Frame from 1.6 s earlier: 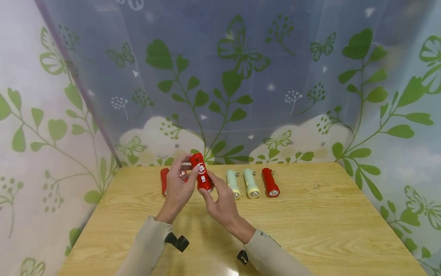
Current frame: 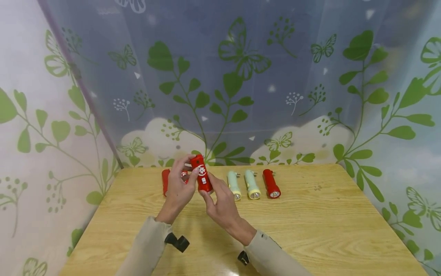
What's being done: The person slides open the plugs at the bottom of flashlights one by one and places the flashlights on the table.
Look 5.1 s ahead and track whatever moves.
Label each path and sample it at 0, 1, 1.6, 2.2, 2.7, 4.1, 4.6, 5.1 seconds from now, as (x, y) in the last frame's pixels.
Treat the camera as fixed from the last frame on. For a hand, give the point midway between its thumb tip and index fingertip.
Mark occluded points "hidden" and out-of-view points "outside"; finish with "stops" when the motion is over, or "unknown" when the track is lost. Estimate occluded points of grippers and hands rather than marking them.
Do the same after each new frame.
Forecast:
red flashlight with white logo and rim: (203, 175) (202, 175) (202, 174) (205, 172) (207, 172) (211, 176) (213, 178) (214, 180)
left hand: (200, 161) (200, 162) (201, 160) (202, 159) (203, 159) (207, 168) (209, 172) (210, 173)
right hand: (204, 179) (203, 180) (204, 179) (205, 177) (209, 179) (210, 183) (211, 184) (212, 186)

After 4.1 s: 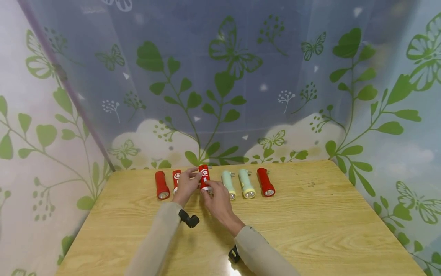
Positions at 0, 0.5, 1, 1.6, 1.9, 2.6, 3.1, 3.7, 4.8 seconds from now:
red flashlight with white logo and rim: (205, 177) (207, 179) (209, 181) (210, 184) stops
left hand: (201, 169) (203, 172) (205, 174) (206, 176) (207, 176) (208, 181) (208, 181) (208, 179) (207, 172)

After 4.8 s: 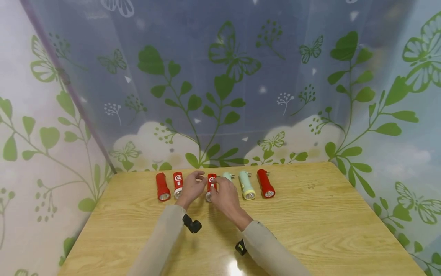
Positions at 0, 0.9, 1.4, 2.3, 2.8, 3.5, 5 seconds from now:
left hand: (207, 173) (191, 167) (182, 166) (181, 171) (181, 172) (187, 174) (186, 170)
right hand: (212, 182) (213, 187) (216, 194) (222, 198) stops

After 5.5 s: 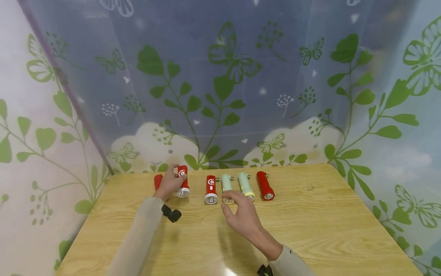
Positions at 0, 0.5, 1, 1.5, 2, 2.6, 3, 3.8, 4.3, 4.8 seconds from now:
red flashlight with white logo and rim: (183, 181) (187, 179) (198, 177) (204, 180) (208, 183) stops
left hand: (185, 168) (189, 167) (200, 164) (205, 166) (209, 169) stops
right hand: (221, 198) (219, 195) (216, 191) (216, 179) (212, 166) (206, 165) stops

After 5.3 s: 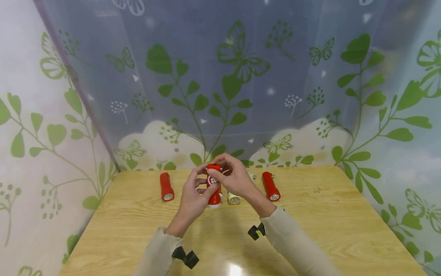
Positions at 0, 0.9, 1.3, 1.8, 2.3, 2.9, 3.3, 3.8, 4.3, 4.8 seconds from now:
red flashlight with white logo and rim: (214, 186) (212, 186) (212, 186) (210, 186) (203, 186) (198, 185) stops
left hand: (214, 172) (213, 172) (213, 172) (211, 172) (202, 173) (198, 173) stops
right hand: (211, 167) (212, 168) (211, 168) (209, 167) (205, 171) (204, 174) (204, 177) stops

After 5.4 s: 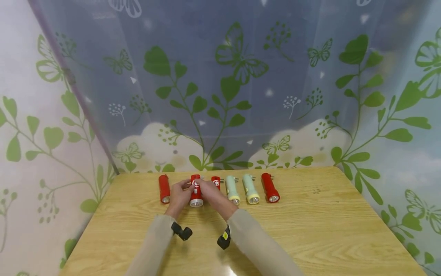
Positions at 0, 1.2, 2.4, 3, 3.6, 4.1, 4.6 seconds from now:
left hand: (195, 181) (197, 182) (195, 181) (190, 173) (174, 171) (162, 177) (162, 179)
right hand: (197, 180) (198, 178) (205, 169) (212, 163) (212, 177) (212, 189) (215, 200)

